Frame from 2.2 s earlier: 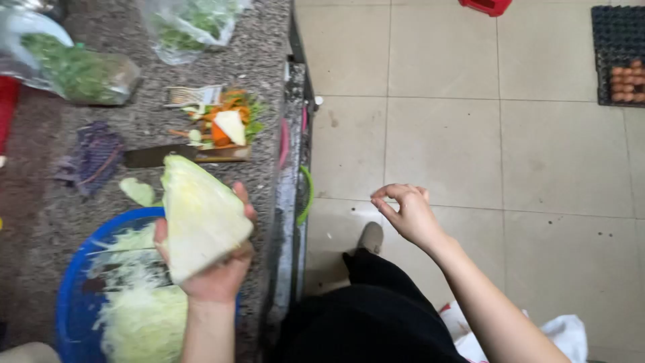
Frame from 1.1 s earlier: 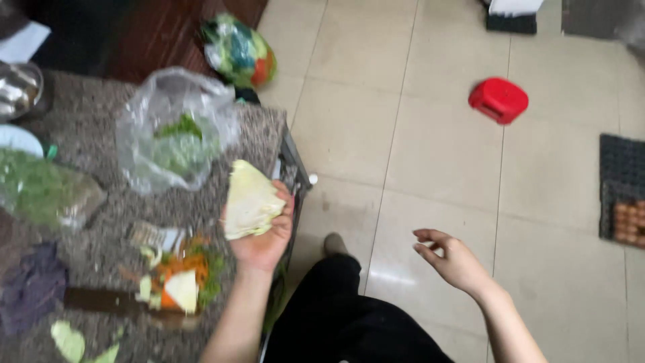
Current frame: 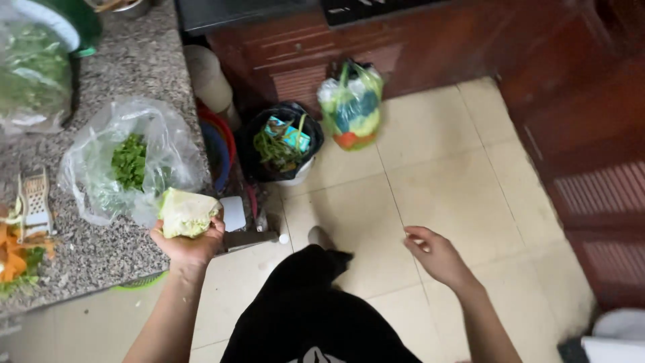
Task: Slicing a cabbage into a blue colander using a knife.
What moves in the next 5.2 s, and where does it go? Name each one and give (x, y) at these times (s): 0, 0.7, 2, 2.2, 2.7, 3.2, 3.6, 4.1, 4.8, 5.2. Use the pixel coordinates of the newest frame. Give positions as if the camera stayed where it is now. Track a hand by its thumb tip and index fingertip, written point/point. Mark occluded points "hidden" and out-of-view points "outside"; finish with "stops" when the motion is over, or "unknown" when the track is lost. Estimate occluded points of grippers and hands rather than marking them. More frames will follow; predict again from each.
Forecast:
pale green cabbage wedge: (187, 213) (274, 248) (321, 244) (332, 244) (315, 265) (335, 254) (351, 258) (339, 228) (372, 203) (363, 201)
blue plastic colander: hidden hidden (487, 218) (445, 181) (416, 119) (501, 188) stops
long knife with wooden handle: (30, 190) (30, 190) (30, 190) (30, 190) (30, 190) (30, 190) (333, 93) (305, 80) (396, 131) (364, 167)
left hand: (160, 216)/(186, 193) (245, 246)/(275, 219) (293, 248)/(320, 220) (303, 253)/(328, 222) (290, 283)/(301, 243) (319, 263)/(324, 233) (324, 276)/(340, 231) (306, 247)/(321, 208) (345, 220)/(360, 183) (341, 234)/(354, 183)
right hand: (406, 242)/(406, 230) (364, 226)/(361, 228) (510, 189)/(498, 188) (460, 151)/(450, 156) (433, 123)/(437, 135) (337, 121)/(333, 118) (326, 137)/(321, 123) (346, 114)/(339, 75) (424, 150)/(423, 157) (429, 191)/(407, 186)

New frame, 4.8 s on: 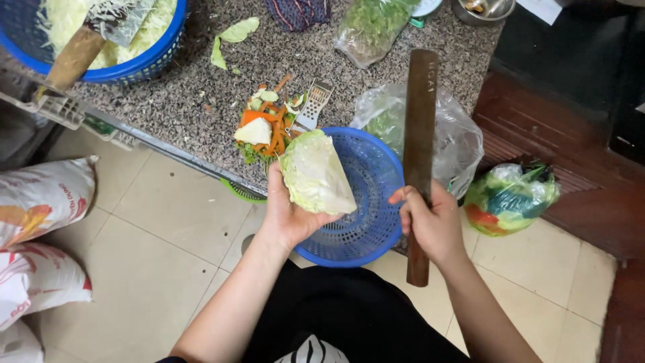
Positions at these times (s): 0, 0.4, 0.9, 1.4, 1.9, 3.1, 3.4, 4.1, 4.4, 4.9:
pale green cabbage wedge: (315, 174) (308, 161) (330, 155) (312, 151) (320, 152) (327, 150) (327, 152) (331, 155) (329, 159) (334, 162)
long knife with wooden handle: (418, 166) (383, 181) (410, 161) (366, 170) (404, 178) (339, 215) (336, 219) (334, 205) (340, 201) (340, 197)
left hand: (278, 156)/(326, 152) (261, 158)/(318, 142) (269, 136)/(331, 132) (294, 134)/(322, 126) (293, 131)/(322, 132) (298, 130)/(321, 130) (299, 131)/(319, 129) (310, 138)/(329, 139) (310, 144)/(314, 129) (316, 147)/(324, 136)
right hand: (407, 188)/(400, 195) (358, 210)/(350, 189) (371, 190)/(374, 166) (354, 210)/(385, 160) (392, 193)/(407, 156) (342, 246)/(369, 178) (341, 247)/(361, 180) (341, 234)/(362, 176) (349, 231)/(367, 177) (345, 226)/(365, 174)

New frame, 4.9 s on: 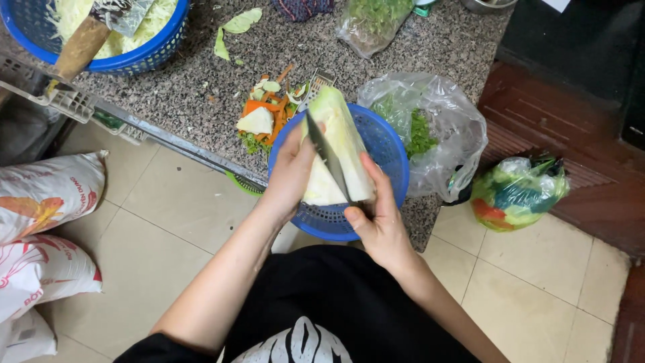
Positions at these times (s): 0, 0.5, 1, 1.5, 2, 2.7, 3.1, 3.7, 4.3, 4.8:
pale green cabbage wedge: (336, 147) (340, 155) (334, 151) (334, 150) (337, 151) (337, 159) (335, 169) (343, 182) (346, 162) (346, 162)
smaller cut cabbage wedge: hidden hidden hidden hidden hidden hidden hidden hidden (331, 178) (236, 126)
long knife with wooden handle: (336, 171) (329, 165) (303, 167) (305, 160) (317, 150) (313, 142) (313, 147) (335, 145) (404, 158) (396, 177)
left hand: (317, 131)/(326, 121) (322, 131)/(346, 143) (304, 133)/(326, 131) (304, 143)/(326, 152) (308, 142)/(320, 132) (313, 157)/(331, 158) (311, 160)/(331, 171) (315, 165)/(338, 179) (341, 198)/(317, 146) (234, 118)/(216, 115)
right hand: (346, 211)/(367, 158) (343, 206)/(365, 157) (340, 220)/(371, 163) (351, 220)/(354, 190) (354, 208)/(359, 192) (354, 210)/(357, 189) (358, 209)/(360, 189) (369, 195)/(381, 163) (396, 183)/(394, 179) (387, 200)/(385, 186)

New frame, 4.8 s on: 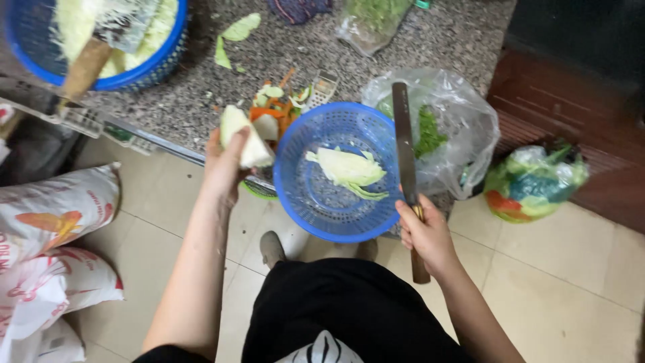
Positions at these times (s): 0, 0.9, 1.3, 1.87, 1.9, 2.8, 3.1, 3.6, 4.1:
pale green cabbage wedge: (349, 168) (349, 168) (349, 168) (362, 171) (362, 171) (378, 153) (381, 149) (354, 156) (337, 148)
smaller cut cabbage wedge: (245, 137) (218, 102) (211, 108) stops
long knife with wooden handle: (408, 182) (399, 166) (409, 165) (422, 174) (422, 174) (432, 162) (431, 166) (409, 150) (348, 204)
left hand: (242, 130)/(224, 127) (211, 109)/(208, 111) (311, 139)/(310, 124) (352, 170)/(324, 162) (353, 170)/(326, 161) (371, 179)/(375, 168) (362, 190)/(375, 159) (353, 138)/(358, 135) (328, 127)/(328, 122)
right hand: (399, 205)/(397, 190) (387, 190)/(387, 174) (398, 188)/(395, 177) (409, 198)/(406, 182) (409, 198)/(405, 182) (405, 181)/(405, 167) (403, 179)/(404, 164) (401, 181)/(390, 173) (349, 235)/(389, 166)

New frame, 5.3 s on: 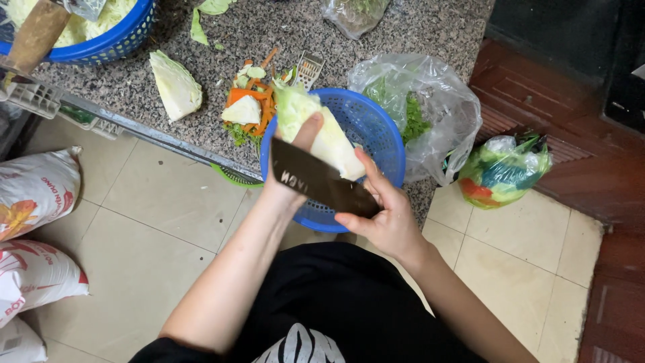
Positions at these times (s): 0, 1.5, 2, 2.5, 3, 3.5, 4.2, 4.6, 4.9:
pale green cabbage wedge: (317, 131) (333, 154) (320, 145) (322, 153) (317, 155) (304, 163) (310, 179) (312, 183) (317, 178)
long knife with wooden handle: (333, 188) (331, 167) (327, 184) (330, 171) (387, 166) (429, 197) (412, 134) (427, 75) (435, 88)
clear plastic bag of leafy greens: (417, 113) (417, 113) (417, 113) (417, 113) (417, 113) (417, 113) (419, 94) (421, 58) (430, 52)
small white cabbage core piece: hidden hidden hidden (358, 171) (357, 163) hidden hidden (438, 55) (443, 77)
left hand: (317, 117)/(317, 105) (320, 137)/(319, 131) (318, 133)/(322, 131) (326, 136)/(328, 133) (330, 140)/(337, 135) (309, 143)/(319, 142) (307, 157)/(316, 159) (310, 163)/(319, 164) (317, 162)/(324, 160)
right hand: (339, 220)/(361, 151) (341, 204)/(356, 145) (337, 219)/(352, 148) (347, 207)/(352, 150) (414, 166)/(357, 154) (435, 185)/(424, 191) (419, 111)/(411, 114) (432, 48)/(429, 48) (432, 82)/(445, 64)

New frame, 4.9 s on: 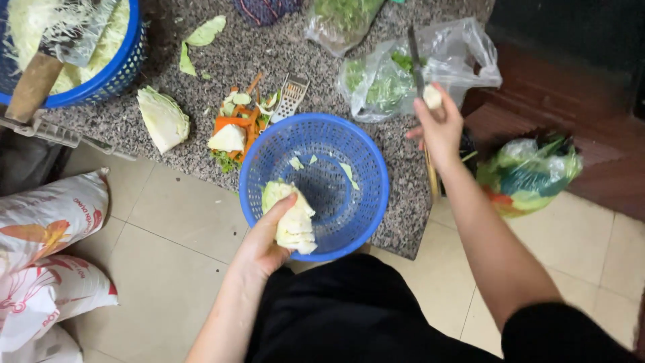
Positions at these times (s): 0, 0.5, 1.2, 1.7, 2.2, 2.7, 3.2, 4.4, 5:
pale green cabbage wedge: (289, 216) (294, 205) (297, 204) (292, 209) (284, 205) (295, 202) (297, 209) (297, 205) (290, 208)
long knife with wooden handle: (423, 109) (398, 217) (372, 214) (358, 196) (344, 190) (337, 189) (341, 192) (350, 191) (345, 193)
clear plastic bag of leafy greens: (413, 73) (407, 113) stops
left hand: (291, 198)/(302, 193) (302, 197)/(304, 187) (306, 211)/(300, 185) (299, 214)/(300, 191) (294, 212)/(292, 189) (301, 210)/(296, 182) (305, 217)/(301, 190) (308, 215)/(297, 195) (296, 203)/(298, 188)
right hand: (418, 104)/(434, 82) (397, 187)/(384, 205) (352, 224)/(355, 192) (332, 205)/(335, 178) (322, 206)/(334, 174) (319, 201)/(321, 179) (317, 201)/(326, 177) (331, 194)/(329, 174) (322, 200)/(326, 179)

